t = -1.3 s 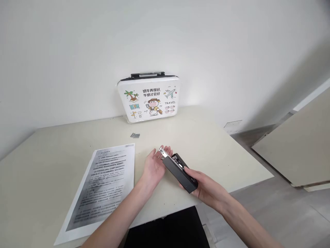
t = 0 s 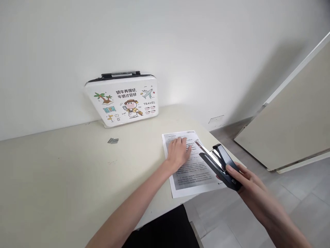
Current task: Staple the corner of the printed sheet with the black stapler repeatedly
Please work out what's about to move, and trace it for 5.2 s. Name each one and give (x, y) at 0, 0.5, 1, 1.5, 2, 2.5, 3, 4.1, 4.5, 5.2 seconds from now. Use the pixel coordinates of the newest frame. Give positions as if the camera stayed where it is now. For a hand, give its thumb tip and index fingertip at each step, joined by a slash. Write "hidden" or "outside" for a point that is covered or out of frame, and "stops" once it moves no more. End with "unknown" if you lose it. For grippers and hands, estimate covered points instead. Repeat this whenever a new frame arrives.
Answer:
black stapler with orange button: (222, 167) (209, 164) (202, 158) (133, 163) (126, 163) (116, 150) (108, 145) stops
printed paper sheet: (189, 162) (188, 161) (188, 161) (188, 161) (188, 161) (188, 161) (188, 161) (188, 161) (188, 161) (178, 167)
left hand: (190, 145)/(188, 141) (172, 121)/(176, 122) (120, 158)/(124, 160) (113, 170)/(117, 157) (112, 169)/(120, 160) (100, 163)/(101, 157) (99, 166)/(95, 167) (108, 166)/(98, 174) (109, 167)/(99, 174) (112, 166)/(106, 173)
right hand: (225, 166)/(221, 162) (211, 164)/(208, 161) (203, 157)/(202, 154) (135, 165)/(138, 158) (126, 166)/(129, 159) (118, 152)/(119, 145) (118, 164)/(114, 154) (151, 188)/(149, 189) (190, 170)/(189, 163) (190, 169)/(186, 154)

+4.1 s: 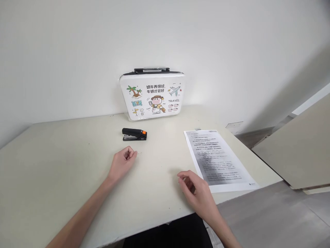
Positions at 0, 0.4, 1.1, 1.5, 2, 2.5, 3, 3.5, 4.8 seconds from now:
black stapler with orange button: (135, 134) (135, 134) (135, 134) (135, 134) (135, 134) (135, 136) (165, 144) (175, 152) (177, 156)
printed paper sheet: (215, 158) (215, 158) (203, 165) (149, 185) (122, 192) (121, 188) stops
left hand: (137, 153)/(128, 159) (138, 154)/(129, 160) (140, 154)/(134, 159) (153, 164)/(150, 150) (130, 168)/(132, 152) (135, 137)/(135, 131) (164, 146)/(160, 142) (175, 159)/(169, 153) (145, 135)/(142, 137)
right hand: (181, 180)/(178, 181) (222, 168)/(219, 161) (217, 168)/(212, 153) (162, 185)/(161, 164) (156, 169)/(150, 160) (169, 143)/(167, 144) (178, 130)/(173, 134) (178, 135)/(176, 137) (175, 141)/(173, 143)

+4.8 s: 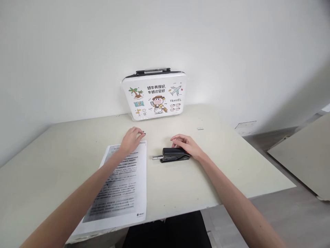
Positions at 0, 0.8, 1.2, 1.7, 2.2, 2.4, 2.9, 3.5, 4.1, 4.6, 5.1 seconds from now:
black stapler with orange button: (175, 154) (176, 154) (176, 154) (176, 154) (176, 153) (175, 155) (173, 156) (174, 155) (169, 157) stops
printed paper sheet: (118, 184) (118, 184) (118, 184) (118, 184) (118, 184) (118, 184) (125, 197) (138, 207) (149, 207) (154, 209) (154, 209)
left hand: (145, 134)/(143, 136) (158, 156)/(160, 155) (161, 157)/(163, 156) (160, 163)/(159, 160) (170, 160)/(163, 157) (156, 154)/(154, 148) (138, 148)/(134, 150) (153, 169)/(157, 164) (162, 182)/(166, 166) stops
right hand: (172, 140)/(171, 142) (173, 141)/(171, 142) (173, 141)/(171, 142) (176, 133)/(172, 139) (178, 131)/(173, 139) (174, 136)/(171, 143) (171, 140)/(170, 148) (169, 141)/(169, 147) (156, 145)/(158, 151) stops

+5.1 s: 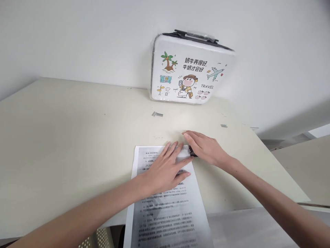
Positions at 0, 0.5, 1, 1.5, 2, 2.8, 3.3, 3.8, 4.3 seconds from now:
black stapler with orange button: (199, 150) (199, 149) (198, 150) (197, 150) (197, 150) (197, 150) (203, 148) (202, 147) (208, 142)
left hand: (190, 174)/(193, 159) (190, 174)/(195, 159) (191, 174)/(196, 158) (191, 173)/(194, 158) (190, 174)/(194, 158) (190, 173)/(193, 158) (189, 171)/(193, 157) (189, 170)/(192, 157) (186, 167)/(189, 155)
right hand: (187, 134)/(183, 142) (190, 132)/(184, 140) (187, 135)/(182, 135) (187, 135)/(182, 135) (186, 136)/(181, 137) (186, 135)/(182, 135) (187, 138)/(181, 133) (187, 135)/(182, 134) (216, 129)/(207, 141)

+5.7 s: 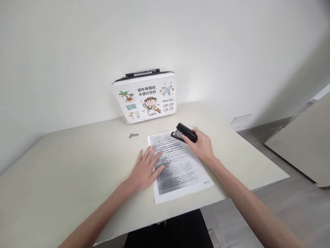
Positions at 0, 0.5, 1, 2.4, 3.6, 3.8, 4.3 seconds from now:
black stapler with orange button: (186, 134) (180, 137) (179, 137) (140, 154) (140, 154) (141, 154) (140, 149)
printed paper sheet: (176, 164) (192, 149) (192, 153) stops
left hand: (162, 168)/(162, 152) (181, 151)/(179, 141) (169, 153)/(171, 145) (124, 143)/(127, 144) (112, 142)/(116, 142) (115, 141)/(119, 143) (122, 143)/(130, 145)
right hand: (183, 135)/(188, 135) (179, 138)/(184, 138) (178, 138)/(183, 138) (150, 143)/(148, 145) (148, 146)/(147, 149) (144, 158)/(146, 152) (151, 153)/(144, 152)

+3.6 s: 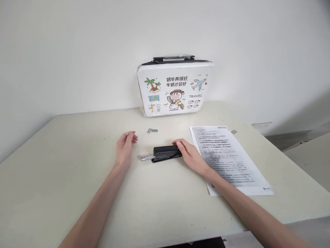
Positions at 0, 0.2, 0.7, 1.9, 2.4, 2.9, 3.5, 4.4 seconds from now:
black stapler with orange button: (168, 153) (168, 153) (171, 148) (175, 144) (174, 144) (173, 147) (156, 139) (145, 133)
silver staple strip: hidden hidden hidden (145, 145) (151, 149) (141, 144) (143, 148) (157, 149)
left hand: (133, 133)/(136, 134) (137, 133)/(139, 135) (145, 136)/(153, 139) (155, 144)/(155, 134) (160, 148)/(163, 139) (144, 136)/(143, 143) (145, 141)/(145, 143) (155, 142)/(158, 141)
right hand: (177, 144)/(172, 146) (170, 157)/(171, 151) (180, 153)/(175, 151) (187, 151)/(179, 146) (186, 150)/(178, 146) (177, 149)/(177, 147) (157, 142)/(160, 138) (156, 151)/(154, 150)

